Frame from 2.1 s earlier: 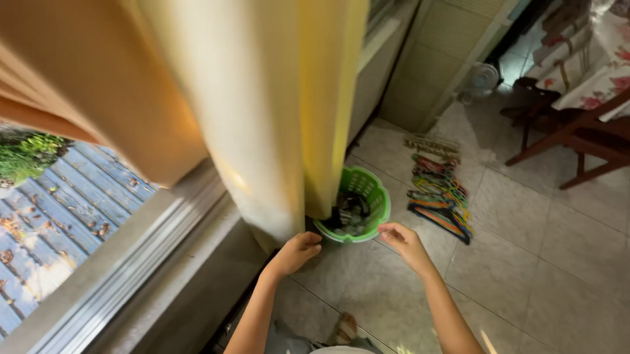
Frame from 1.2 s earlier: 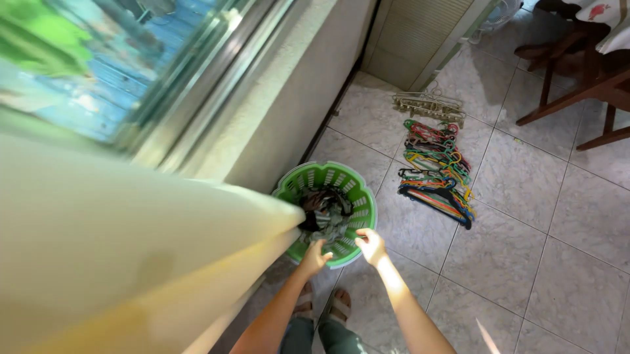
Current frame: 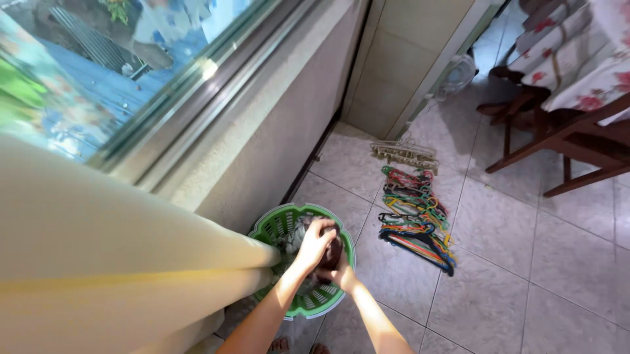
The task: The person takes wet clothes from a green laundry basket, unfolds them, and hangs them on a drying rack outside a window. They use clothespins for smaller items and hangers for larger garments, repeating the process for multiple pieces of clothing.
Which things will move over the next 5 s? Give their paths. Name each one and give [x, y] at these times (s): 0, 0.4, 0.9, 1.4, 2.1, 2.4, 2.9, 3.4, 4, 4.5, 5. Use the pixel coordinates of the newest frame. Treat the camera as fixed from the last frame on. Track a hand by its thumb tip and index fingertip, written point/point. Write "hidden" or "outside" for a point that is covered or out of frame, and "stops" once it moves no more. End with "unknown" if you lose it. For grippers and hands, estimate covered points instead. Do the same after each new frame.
maroon patchwork pants: [325, 251] [380, 238] [400, 278] [465, 340] hidden hidden hidden hidden hidden hidden outside
left hand: [334, 233]/[334, 222] [380, 296]/[360, 216] [478, 218]/[468, 195] [384, 341]/[415, 288] unknown
right hand: [316, 271]/[327, 240] [405, 210]/[394, 194] [528, 283]/[521, 279] outside unknown

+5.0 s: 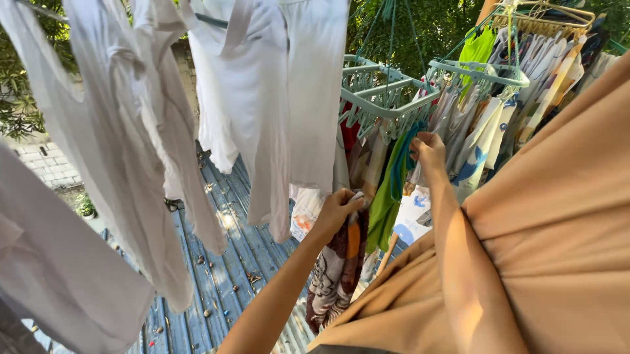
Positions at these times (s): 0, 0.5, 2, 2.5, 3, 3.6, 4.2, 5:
maroon patchwork pants: [337, 264] [348, 248] [363, 201] [358, 200] [353, 197] [352, 206] [356, 204] [355, 192]
left hand: [363, 200]/[358, 201] [365, 191]/[361, 191] [375, 128]/[367, 121] [361, 132]/[362, 121] [343, 179]/[345, 175] [363, 181]/[365, 170] [364, 131]/[359, 131] [355, 151]/[356, 136]
right hand: [416, 139]/[421, 135] [389, 147]/[384, 144] [388, 96]/[386, 100] [388, 104]/[388, 101] [376, 115]/[376, 106] [362, 108]/[364, 109] [372, 104]/[370, 104] [370, 109]/[372, 104]

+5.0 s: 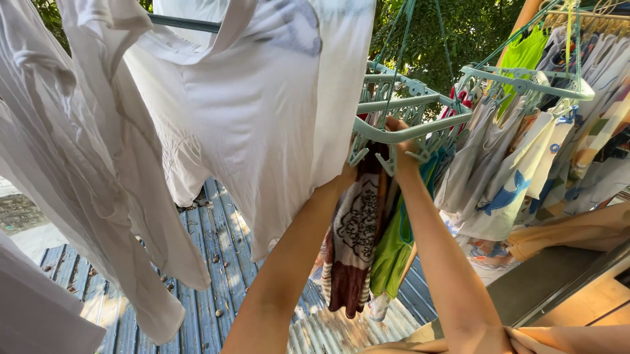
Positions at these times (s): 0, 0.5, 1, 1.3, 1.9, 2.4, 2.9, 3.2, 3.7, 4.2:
maroon patchwork pants: [356, 226] [338, 272] [341, 281] hidden hidden hidden hidden hidden hidden hidden
pale teal clip hanger rack: [402, 106] [392, 127] [392, 127] hidden hidden hidden hidden hidden hidden hidden
left hand: [363, 172]/[365, 154] [328, 230]/[313, 216] outside outside outside outside outside outside outside outside
right hand: [380, 127]/[383, 121] [329, 209]/[356, 187] outside outside outside outside outside outside outside outside

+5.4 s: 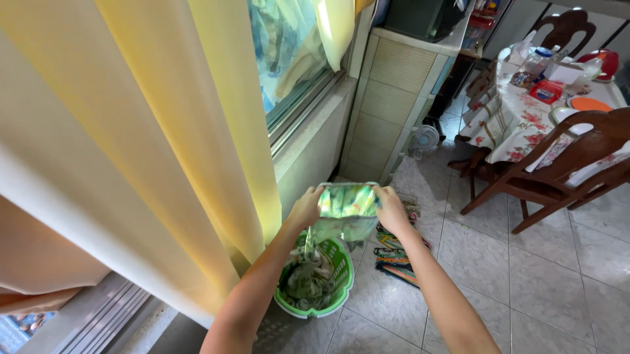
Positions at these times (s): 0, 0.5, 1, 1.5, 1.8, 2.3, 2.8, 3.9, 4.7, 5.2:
green dinosaur-print pants: [345, 214] [339, 218] [344, 223] outside outside hidden outside outside outside [31, 134]
left hand: [316, 212]/[326, 188] [292, 183]/[306, 174] [282, 202]/[297, 187] outside unknown
right hand: [378, 208]/[372, 188] [410, 195]/[402, 185] [390, 201]/[380, 185] [209, 324]/[192, 321] outside unknown

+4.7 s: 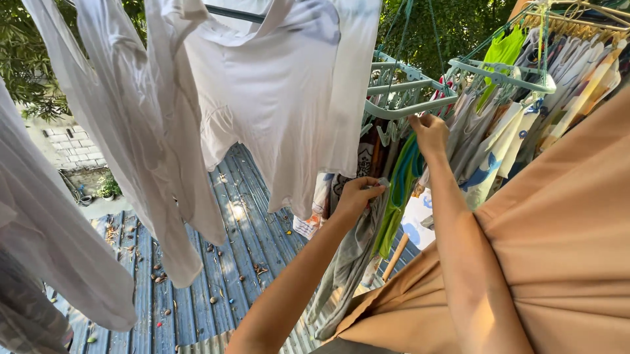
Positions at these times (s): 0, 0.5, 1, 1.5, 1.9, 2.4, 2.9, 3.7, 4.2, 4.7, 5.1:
green dinosaur-print pants: [354, 251] [387, 213] [406, 203] [416, 197] [388, 193] [359, 198] [350, 199] [380, 197] [384, 194] [365, 205] [365, 205]
pale teal clip hanger rack: [402, 90] [410, 85] [408, 87] [409, 84] [403, 85] [395, 78] [382, 75] [376, 78] [375, 78] [383, 83] [383, 83]
left hand: [382, 189]/[382, 188] [399, 155]/[397, 157] [408, 151]/[409, 145] [400, 138]/[402, 141] [364, 167]/[368, 162] [342, 200]/[346, 196] [350, 198]/[348, 196] [388, 151]/[391, 149] [386, 136]/[386, 134] [356, 175]/[327, 154] [300, 306]/[303, 286]
right hand: [406, 118]/[411, 123] [419, 112]/[428, 118] [417, 113]/[417, 113] [414, 117]/[415, 116] [420, 128]/[421, 121] [378, 139]/[377, 117] [363, 124]/[366, 121] [397, 111]/[400, 115] [390, 113]/[393, 116] [375, 157]/[389, 138] [333, 268]/[338, 251]

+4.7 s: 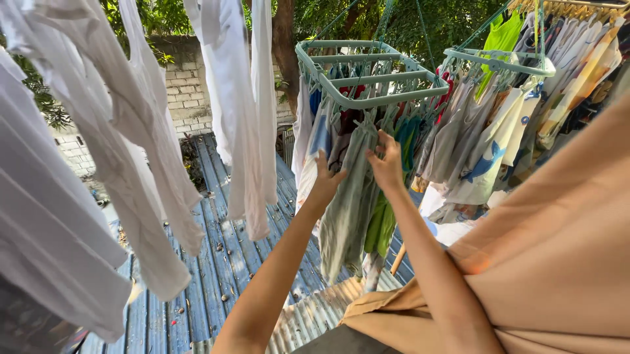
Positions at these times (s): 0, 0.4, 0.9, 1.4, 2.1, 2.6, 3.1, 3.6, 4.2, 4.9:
left hand: [346, 171]/[319, 151] [292, 299]/[296, 279] outside outside outside outside outside outside outside outside
right hand: [365, 152]/[379, 132] [324, 261]/[330, 245] outside outside outside outside outside outside outside outside

